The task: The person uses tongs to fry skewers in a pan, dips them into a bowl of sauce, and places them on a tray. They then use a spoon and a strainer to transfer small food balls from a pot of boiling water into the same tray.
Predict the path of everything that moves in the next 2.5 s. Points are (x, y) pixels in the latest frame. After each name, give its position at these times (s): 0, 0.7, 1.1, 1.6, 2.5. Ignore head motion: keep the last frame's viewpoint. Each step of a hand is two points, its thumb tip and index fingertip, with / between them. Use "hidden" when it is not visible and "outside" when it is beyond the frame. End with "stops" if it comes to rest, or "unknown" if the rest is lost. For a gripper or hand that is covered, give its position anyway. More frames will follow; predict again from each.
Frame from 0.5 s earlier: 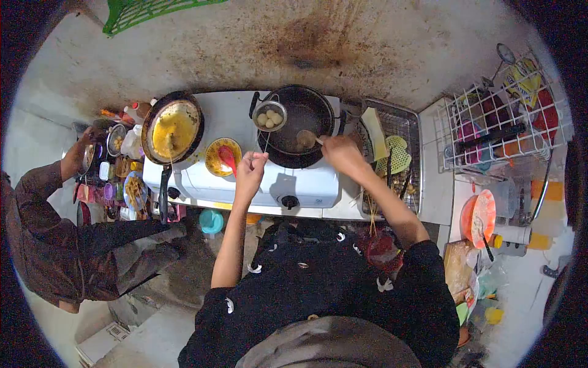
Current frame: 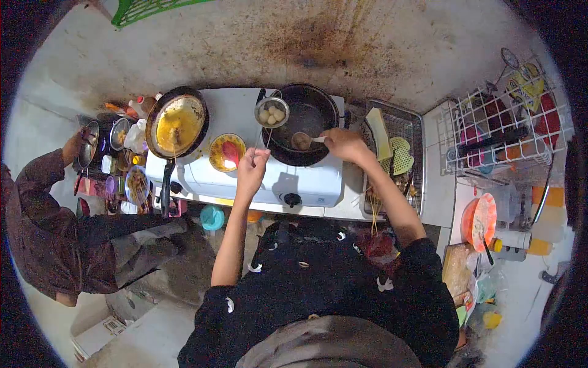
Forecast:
small wire strainer with food balls: (271, 113) (280, 119) (290, 123) (278, 112) (275, 109)
cream plastic ladle spoon: (304, 141) (315, 130) (298, 108) (319, 98) (297, 135)
left hand: (267, 152)/(266, 157) (276, 155)/(273, 160) (283, 159)/(279, 164) (271, 152)/(271, 156) (269, 149)/(268, 152)
right hand: (327, 139)/(326, 135) (355, 125)/(349, 121) (340, 134)/(331, 120) (347, 118)/(343, 102) (317, 145)/(306, 132)

